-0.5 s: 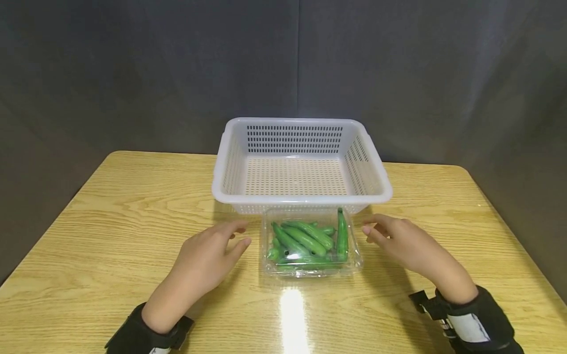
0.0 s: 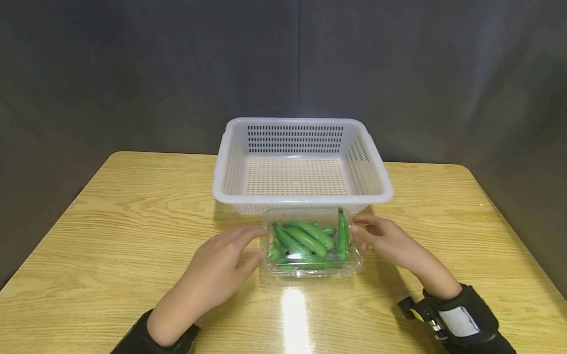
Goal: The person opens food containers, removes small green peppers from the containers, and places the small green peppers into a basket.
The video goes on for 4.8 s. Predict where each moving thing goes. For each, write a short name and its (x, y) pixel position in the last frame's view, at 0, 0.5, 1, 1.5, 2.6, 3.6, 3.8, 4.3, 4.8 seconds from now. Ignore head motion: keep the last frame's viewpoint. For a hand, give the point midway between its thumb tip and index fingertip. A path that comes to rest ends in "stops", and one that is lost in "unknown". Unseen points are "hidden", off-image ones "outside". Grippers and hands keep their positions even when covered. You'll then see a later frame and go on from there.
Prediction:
left hand: (269, 240) (274, 256) (277, 256) (277, 254) (276, 251) stops

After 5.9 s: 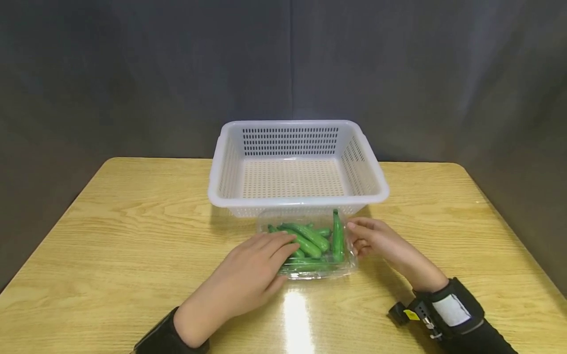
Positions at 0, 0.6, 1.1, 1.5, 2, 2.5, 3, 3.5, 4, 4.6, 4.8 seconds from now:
left hand: (294, 254) (301, 254) (305, 254) (312, 253) (328, 252) (348, 250) (344, 254) (343, 247) (346, 249) (346, 254) (345, 253)

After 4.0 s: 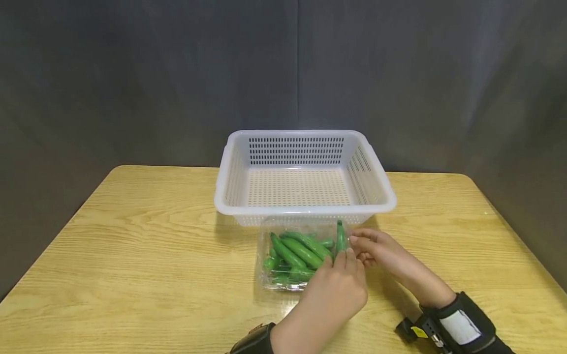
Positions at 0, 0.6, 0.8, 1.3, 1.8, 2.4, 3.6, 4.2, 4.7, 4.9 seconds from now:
clear plastic clamshell container: (309, 255) (307, 255) (307, 255) (307, 255) (307, 253) (308, 254) (312, 256) (316, 259) (318, 266) (318, 270)
left hand: (353, 258) (353, 264) (352, 263) (353, 262) (353, 255) (345, 247) (314, 232) (310, 224) stops
right hand: (345, 236) (345, 237) (344, 236) (345, 235) (346, 233) (345, 235) (349, 248) (355, 250) (361, 256) (363, 257)

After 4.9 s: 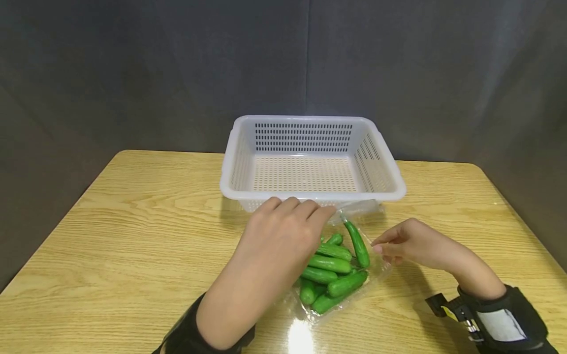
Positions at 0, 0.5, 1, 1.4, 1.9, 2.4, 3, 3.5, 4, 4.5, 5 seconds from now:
clear plastic clamshell container: (324, 258) (325, 264) (324, 270) (322, 273) (318, 274) (314, 274) (312, 271) (309, 270) (303, 262) (301, 261) (295, 259)
left hand: (321, 215) (317, 216) (310, 218) (297, 220) (282, 229) (246, 249) (229, 256) (217, 261) (215, 252) (214, 259) (216, 262)
right hand: (369, 246) (367, 242) (362, 232) (366, 238) (364, 236) (359, 231) (359, 224) (357, 222) stops

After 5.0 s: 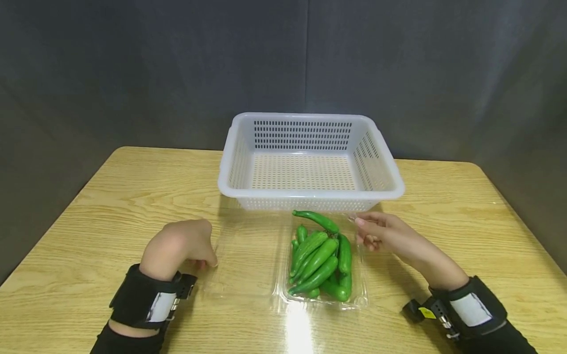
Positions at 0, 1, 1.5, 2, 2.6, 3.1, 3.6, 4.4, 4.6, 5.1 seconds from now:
left hand: (213, 261) (226, 241) (262, 234) (283, 247) (283, 268) stops
right hand: (351, 220) (364, 221) (368, 218) (351, 216) (323, 224) (308, 236) (308, 238) (304, 246) (304, 246) (308, 244)

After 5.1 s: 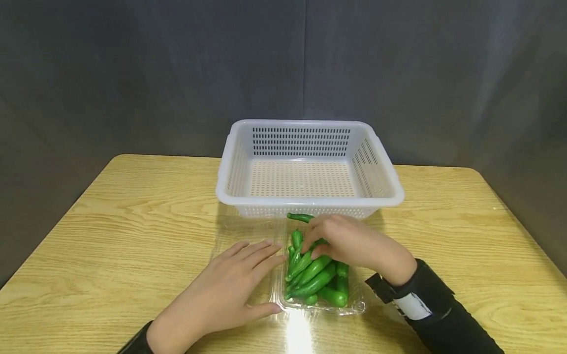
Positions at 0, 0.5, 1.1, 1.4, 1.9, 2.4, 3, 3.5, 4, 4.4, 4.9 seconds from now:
small green pepper: (307, 256) (310, 245) (306, 249) (305, 255) (304, 256) (303, 255) (302, 255) (306, 256) (304, 259) (305, 250) (310, 231)
right hand: (308, 251) (311, 241) (307, 244) (307, 248) (302, 247) (301, 251) (303, 251) (308, 251) (309, 254) (309, 250) (316, 230)

